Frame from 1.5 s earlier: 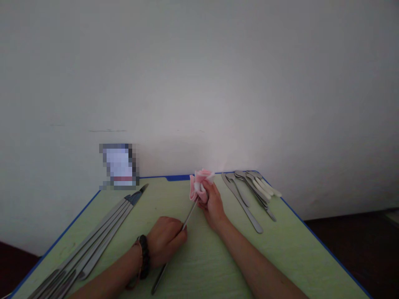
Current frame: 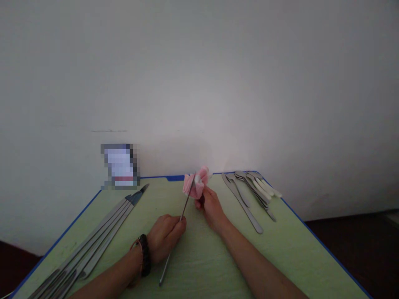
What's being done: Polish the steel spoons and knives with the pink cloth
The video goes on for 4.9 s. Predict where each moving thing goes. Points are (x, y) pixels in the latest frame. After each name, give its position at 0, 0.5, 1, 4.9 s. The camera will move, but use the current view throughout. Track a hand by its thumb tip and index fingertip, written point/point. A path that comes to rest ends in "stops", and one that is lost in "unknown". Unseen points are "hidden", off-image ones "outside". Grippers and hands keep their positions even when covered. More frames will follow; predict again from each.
steel table knife: (181, 220) (183, 227) (181, 225) (199, 203)
pink and white cloth: (196, 184) (194, 188) (187, 192) (208, 184)
left hand: (187, 216)/(177, 236) (188, 222)/(177, 238) (186, 219)/(177, 236) (190, 220)/(193, 218)
right hand: (199, 184)/(197, 197) (199, 182)/(193, 192) (190, 188)/(187, 210) (210, 179)/(204, 181)

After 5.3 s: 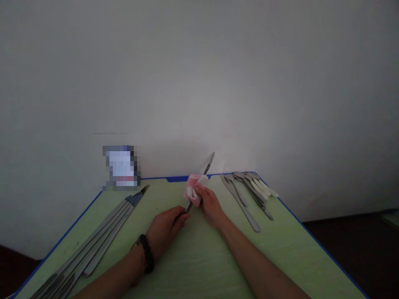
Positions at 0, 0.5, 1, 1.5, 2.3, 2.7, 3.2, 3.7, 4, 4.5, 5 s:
steel table knife: (199, 185) (204, 183) (205, 184) (201, 185) (205, 180) (175, 180) (159, 205) (156, 203) (156, 202) (158, 198) (154, 195)
pink and white cloth: (195, 189) (197, 190) (197, 191) (194, 191) (196, 190) (184, 191) (177, 201) (190, 190) (184, 197) (182, 201) (176, 201)
left hand: (187, 212)/(185, 222) (190, 212)/(192, 222) (186, 209)/(187, 220) (188, 213)/(183, 221) (182, 201)/(181, 210) (177, 199)/(173, 206) (171, 193)/(168, 209) (163, 193)/(163, 214) (163, 192)/(163, 216) (157, 187)/(161, 216) (153, 184)/(157, 211)
right hand: (196, 186)/(193, 193) (200, 188)/(198, 186) (200, 190)/(197, 190) (197, 188)/(195, 189) (196, 187)/(193, 192) (185, 199)/(183, 197) (186, 202)/(179, 193) (198, 192)/(194, 186) (192, 197)/(186, 191) (185, 205)/(180, 197) (175, 209)/(177, 203)

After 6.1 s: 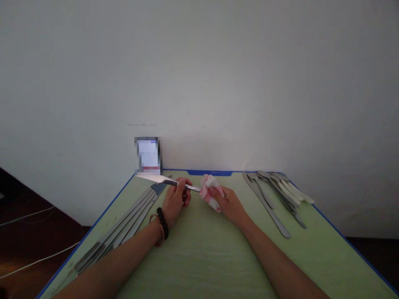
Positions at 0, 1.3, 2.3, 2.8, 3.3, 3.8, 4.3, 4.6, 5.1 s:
steel table knife: (176, 184) (203, 211) (208, 212) (207, 212) (208, 217) (209, 220) (208, 216) (207, 212) (209, 220)
pink and white cloth: (211, 191) hidden (217, 183) (209, 188) (214, 186) (222, 182) (212, 186) (219, 182) (217, 185)
left hand: (186, 177)/(191, 185) (211, 204)/(206, 220) (214, 210)/(204, 230) (213, 209)/(201, 224) (213, 214)/(202, 228) (215, 218)/(204, 232) (215, 214)/(203, 228) (214, 211)/(202, 226) (216, 219)/(203, 233)

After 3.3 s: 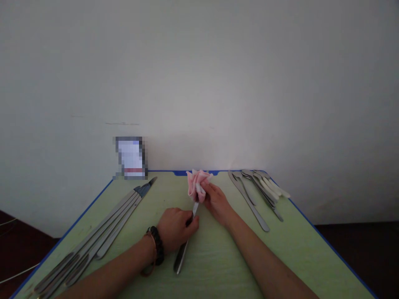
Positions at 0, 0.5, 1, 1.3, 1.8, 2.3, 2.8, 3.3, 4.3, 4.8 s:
pink and white cloth: (198, 185) (207, 181) (197, 185) (204, 182) (202, 184) (210, 181) (211, 182) (217, 184) (209, 182) (208, 180)
left hand: (197, 214)/(187, 229) (200, 218)/(188, 232) (199, 213)/(187, 228) (199, 210)/(186, 226) (201, 218)/(187, 233) (202, 223)/(196, 229) (201, 220)/(202, 223) (200, 224)/(202, 226) (200, 213)/(197, 222) (199, 209)/(197, 218)
right hand: (202, 181)/(198, 186) (210, 175)/(206, 176) (204, 179)/(197, 183) (215, 174)/(207, 174) (206, 178)/(202, 180) (214, 173)/(207, 176) (214, 177)/(212, 175) (222, 172)/(215, 178) (215, 172)/(206, 177) (211, 177)/(208, 174)

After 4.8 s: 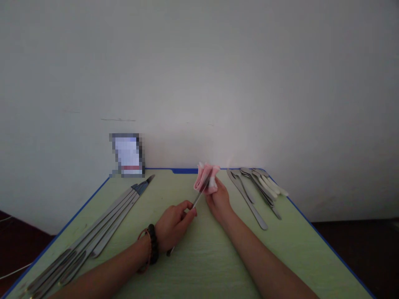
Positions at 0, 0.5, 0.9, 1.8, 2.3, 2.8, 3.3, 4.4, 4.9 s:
steel table knife: (193, 208) (191, 205) (190, 203) (189, 204) (192, 208) (191, 213) (191, 215) (190, 216) (189, 219)
pink and white cloth: (206, 179) (204, 178) (202, 180) (192, 186) (200, 183) (199, 186) (205, 184) (204, 184) (208, 184)
left hand: (196, 208)/(194, 217) (194, 206)/(194, 215) (195, 203)/(195, 212) (194, 205)/(192, 211) (196, 210)/(189, 221) (196, 212)/(186, 229) (196, 218)/(185, 232) (196, 218)/(184, 234) (196, 221)/(180, 235)
right hand: (209, 175)/(206, 172) (206, 179)/(204, 177) (206, 178)/(203, 175) (196, 183)/(193, 188) (205, 177)/(200, 185) (201, 177)/(199, 191) (210, 174)/(204, 178) (208, 173)/(204, 180) (213, 173)/(211, 178)

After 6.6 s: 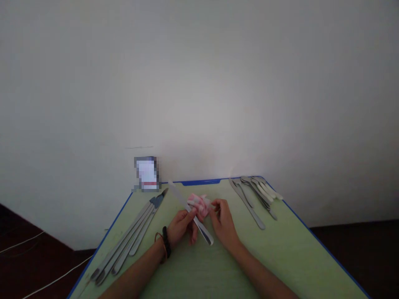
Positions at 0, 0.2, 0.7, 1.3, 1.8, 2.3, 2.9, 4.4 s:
steel table knife: (191, 213) (191, 212) (195, 214) (206, 197) (206, 201) (205, 201) (206, 198) (208, 202)
pink and white cloth: (199, 206) (199, 207) (199, 206) (198, 206) (199, 210) (199, 214) (200, 215) (186, 195)
left hand: (197, 208)/(203, 221) (200, 212)/(200, 231) (205, 215)/(204, 228) (192, 207)/(191, 197) (199, 214)/(201, 216) (196, 208)/(194, 204) (194, 201)/(199, 202) (178, 197)/(181, 189)
right hand: (211, 208)/(211, 206) (207, 223)/(204, 221) (204, 225)/(201, 227) (214, 212)/(214, 219) (214, 214)/(212, 218) (213, 215)/(212, 221) (214, 214)/(213, 225) (218, 211)/(213, 212)

